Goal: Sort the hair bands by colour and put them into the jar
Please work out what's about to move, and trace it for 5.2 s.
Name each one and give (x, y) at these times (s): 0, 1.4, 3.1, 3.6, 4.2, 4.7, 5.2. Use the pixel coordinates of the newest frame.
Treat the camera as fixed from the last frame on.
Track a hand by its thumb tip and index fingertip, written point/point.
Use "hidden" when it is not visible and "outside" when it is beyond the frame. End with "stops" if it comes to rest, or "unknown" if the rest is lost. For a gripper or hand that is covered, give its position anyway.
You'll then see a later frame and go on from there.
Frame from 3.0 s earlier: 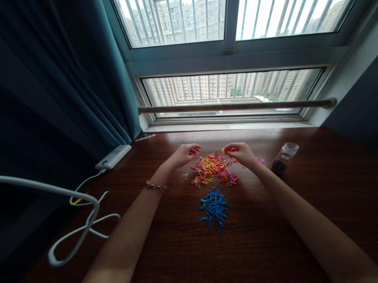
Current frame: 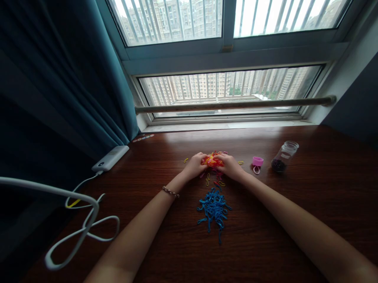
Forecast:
clear plastic jar: (285, 157) (285, 157) (285, 157) (285, 157) (285, 157) (286, 155) (254, 195)
left hand: (208, 164)/(210, 160) (205, 185)/(200, 175) (211, 202)/(212, 201) (212, 207)/(213, 208) (217, 197)/(218, 199) (223, 186)/(223, 187) (211, 216)/(218, 198)
right hand: (216, 166)/(213, 159) (220, 177)/(222, 176) unknown

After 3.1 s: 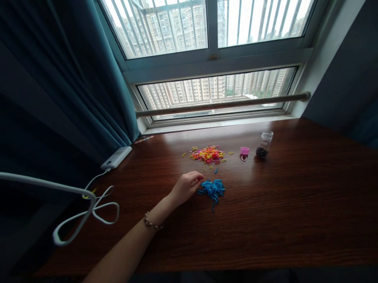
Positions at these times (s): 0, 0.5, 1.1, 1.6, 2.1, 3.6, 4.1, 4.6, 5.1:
clear plastic jar: (264, 145) (264, 145) (264, 145) (263, 142) (236, 173) (231, 179) (231, 180) (232, 179) (232, 170)
left hand: (203, 181)/(204, 181) (204, 185)/(206, 186) (208, 177)/(209, 179) (214, 171)/(214, 172) (204, 192)/(210, 180) (214, 176)/(215, 173) (214, 179)/(215, 173) (216, 175)/(216, 173) (222, 178)/(222, 164)

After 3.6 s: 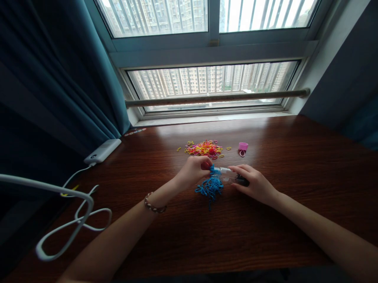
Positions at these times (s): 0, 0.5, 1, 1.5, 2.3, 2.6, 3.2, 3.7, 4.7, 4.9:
clear plastic jar: (230, 176) (230, 176) (231, 176) (232, 166) (190, 169) (192, 174) (194, 178) (197, 179) (188, 169) (175, 166)
bunch of blue hair bands: (211, 183) (211, 184) (211, 185) (210, 188) (207, 186) (207, 180) (208, 178) (206, 180) (189, 169) (176, 170)
left hand: (212, 173)/(213, 170) (212, 175)/(214, 170) (215, 172)/(214, 169) (222, 175)/(221, 160) (192, 177)/(187, 168) (191, 179)/(190, 168) (196, 184)/(195, 171) (197, 185)/(196, 171) (189, 176)/(186, 166) (179, 171)/(176, 164)
right hand: (236, 184)/(229, 169) (236, 183)/(230, 169) (236, 183)/(230, 168) (233, 183)/(233, 166) (212, 190)/(208, 184) (213, 178)/(209, 176) (211, 177)/(212, 173) (213, 175)/(212, 173) (218, 171)/(215, 166) (207, 196)/(198, 190)

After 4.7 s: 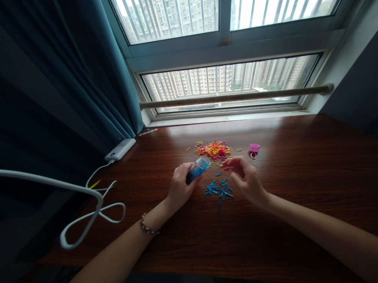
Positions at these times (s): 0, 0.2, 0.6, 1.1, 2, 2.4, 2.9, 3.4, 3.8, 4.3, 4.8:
clear plastic jar: (198, 169) (185, 167) (193, 169) (196, 171) (205, 179) (204, 179) (205, 182) (206, 183) (198, 176) (208, 174) (245, 169)
bunch of blue hair bands: (199, 170) (186, 170) (192, 174) (194, 175) (200, 181) (202, 181) (202, 184) (204, 185) (200, 180) (211, 178) (248, 174)
left hand: (199, 177)/(196, 166) (189, 171)/(186, 164) (196, 177)/(192, 167) (199, 178)/(195, 168) (206, 184)/(205, 171) (207, 186)/(205, 172) (209, 189)/(208, 174) (209, 191)/(209, 176) (200, 183)/(198, 169) (204, 184)/(206, 169) (224, 208)/(223, 183)
right hand: (228, 173)/(226, 167) (217, 197)/(207, 191) (220, 184)/(214, 183) (222, 197)/(218, 196) (221, 179)/(224, 176) (225, 178)/(217, 176) (227, 183)/(218, 179) (224, 183)/(223, 176) (219, 183)/(219, 175) (216, 191)/(213, 170) (253, 187)/(249, 167)

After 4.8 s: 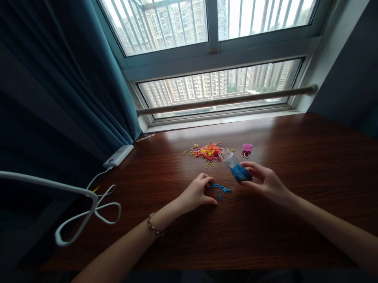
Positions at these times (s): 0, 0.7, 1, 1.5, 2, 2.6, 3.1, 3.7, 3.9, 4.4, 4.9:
clear plastic jar: (236, 167) (246, 157) (245, 157) (237, 173) (237, 174) (241, 162) (244, 162) (238, 169) (254, 151) (272, 145) (270, 144)
bunch of blue hair bands: (239, 171) (249, 162) (247, 161) (242, 175) (241, 176) (244, 166) (248, 164) (243, 170) (253, 156) (270, 149) (269, 148)
left hand: (219, 205)/(217, 182) (228, 191)/(228, 191) (224, 180)/(222, 180) (221, 168)/(217, 163) (222, 168)/(219, 166) (224, 177)/(229, 178) (219, 168)/(219, 166) (222, 168)/(220, 160) (216, 163)/(216, 158) (219, 167)/(221, 167) (213, 163)/(216, 164)
right hand: (243, 183)/(240, 165) (253, 174)/(250, 156) (252, 173)/(249, 156) (250, 185)/(241, 170) (249, 187)/(240, 171) (250, 177)/(245, 160) (253, 173)/(247, 159) (251, 180)/(243, 166) (254, 166)/(253, 152) (263, 154)/(271, 145) (264, 153)/(274, 142)

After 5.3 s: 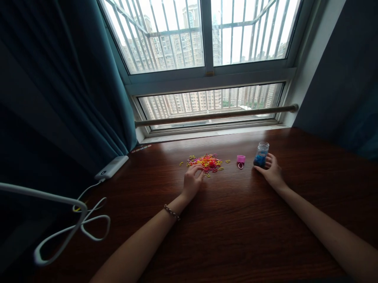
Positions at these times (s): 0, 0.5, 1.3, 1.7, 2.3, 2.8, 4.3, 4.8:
yellow hair band: hidden hidden hidden hidden (219, 202) (215, 220) stops
yellow hair band: (208, 176) (208, 176) (208, 176) (208, 176) (208, 175) (208, 176) (209, 191) (209, 191)
yellow hair band: (227, 161) (227, 161) (227, 161) (227, 161) (227, 161) (227, 161) (226, 160) (217, 183)
left hand: (204, 172)/(206, 171) (198, 169)/(200, 168) (204, 175)/(202, 177) (204, 175)/(202, 177) (205, 174)/(204, 176) (208, 178)/(206, 180) (210, 178)/(210, 180) (188, 163)/(187, 163)
right hand: (255, 165)/(266, 154) (238, 180)/(233, 174) (222, 171)/(218, 169) (224, 170)/(220, 171) (214, 184)/(210, 182) (214, 181)/(209, 177) (224, 168)/(223, 163) (220, 173)/(217, 176)

